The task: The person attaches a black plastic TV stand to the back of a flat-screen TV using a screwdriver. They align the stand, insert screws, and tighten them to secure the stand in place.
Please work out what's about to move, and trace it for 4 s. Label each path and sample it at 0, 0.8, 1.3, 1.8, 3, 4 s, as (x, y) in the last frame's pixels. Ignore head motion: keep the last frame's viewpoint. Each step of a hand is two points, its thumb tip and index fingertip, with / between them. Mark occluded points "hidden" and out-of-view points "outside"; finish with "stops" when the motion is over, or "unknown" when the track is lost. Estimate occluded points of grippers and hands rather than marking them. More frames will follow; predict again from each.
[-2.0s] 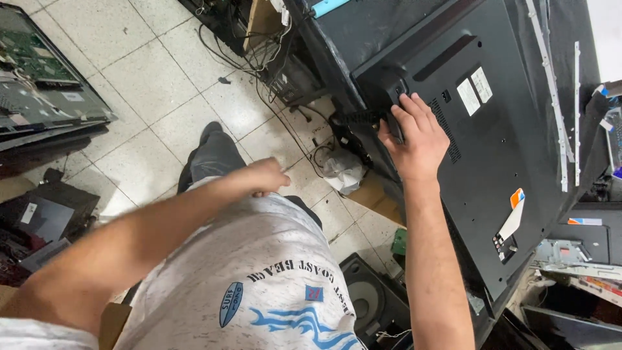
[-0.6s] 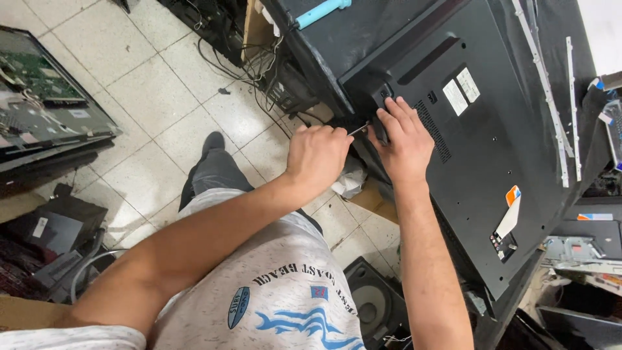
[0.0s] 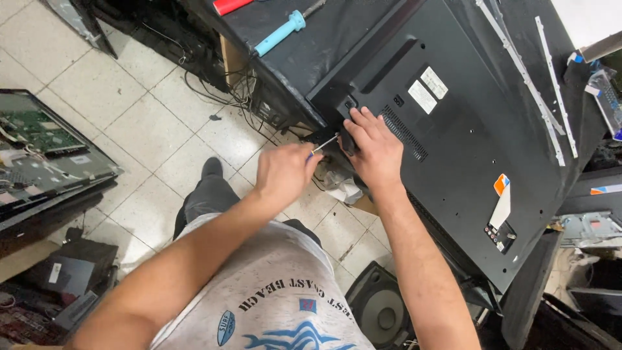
small blue and yellow screwdriver: (311, 154) (303, 166) (308, 162) (310, 157) (304, 162) (313, 154)
left hand: (319, 158)/(311, 161) (314, 156)/(317, 154) (319, 161)/(321, 153) (317, 154)/(326, 150) stops
right hand: (340, 135)/(344, 125) (349, 137)/(351, 115) (371, 139)/(363, 85) (375, 138)/(362, 87) (341, 129)/(361, 95) (357, 132)/(363, 92)

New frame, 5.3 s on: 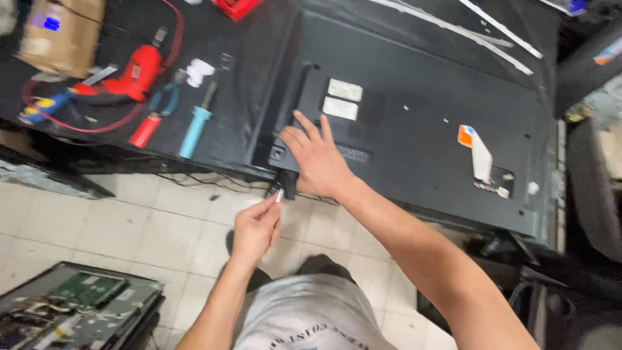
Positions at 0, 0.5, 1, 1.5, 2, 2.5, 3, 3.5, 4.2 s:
small blue and yellow screwdriver: (274, 208) (272, 213) (275, 214) (254, 219) (128, 197) (97, 194) (254, 279) (249, 313) (234, 272)
small screw: hidden hidden hidden hidden hidden hidden (298, 242) (302, 269) (279, 225)
left hand: (281, 207)/(284, 194) (275, 192)/(274, 215) (283, 205)/(284, 190) (261, 221)/(260, 205) (134, 197)/(140, 194) (101, 196)/(102, 188) (262, 279)/(261, 261) (252, 319)/(259, 304) (236, 274)/(234, 262)
right hand: (296, 176)/(287, 137) (296, 177)/(288, 137) (310, 174)/(287, 137) (307, 171)/(285, 130) (127, 20)/(128, 19) outside (318, 225)/(312, 224) (299, 267)/(294, 265) (275, 220)/(277, 220)

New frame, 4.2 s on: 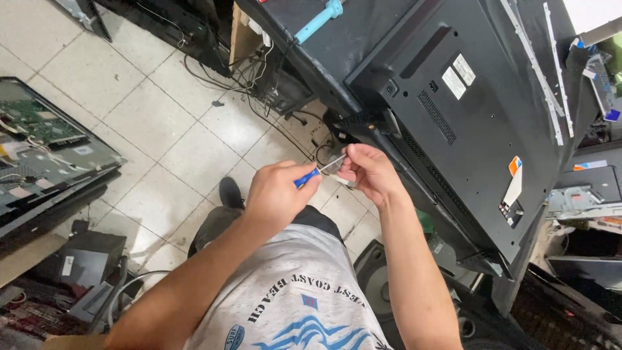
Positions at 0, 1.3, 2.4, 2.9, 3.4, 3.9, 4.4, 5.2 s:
small blue and yellow screwdriver: (313, 174) (345, 143) (345, 152) (344, 151) (346, 155) (348, 148) (355, 137) (347, 142)
small screw: (347, 155) (370, 120) (371, 118) (372, 118) hidden hidden hidden hidden
left hand: (314, 177)/(316, 165) (352, 144)/(350, 140) (331, 160)/(337, 168) (332, 160)/(339, 166) (338, 157)/(344, 164) (348, 137)/(359, 149) (360, 139)/(354, 128) (349, 129)/(359, 134)
right hand: (349, 149)/(345, 150) (372, 119)/(358, 114) (366, 123)/(357, 118) (368, 125)/(357, 120) (368, 124)/(354, 122) (376, 141)/(375, 142) (405, 101)/(405, 71) (375, 116)/(405, 71)

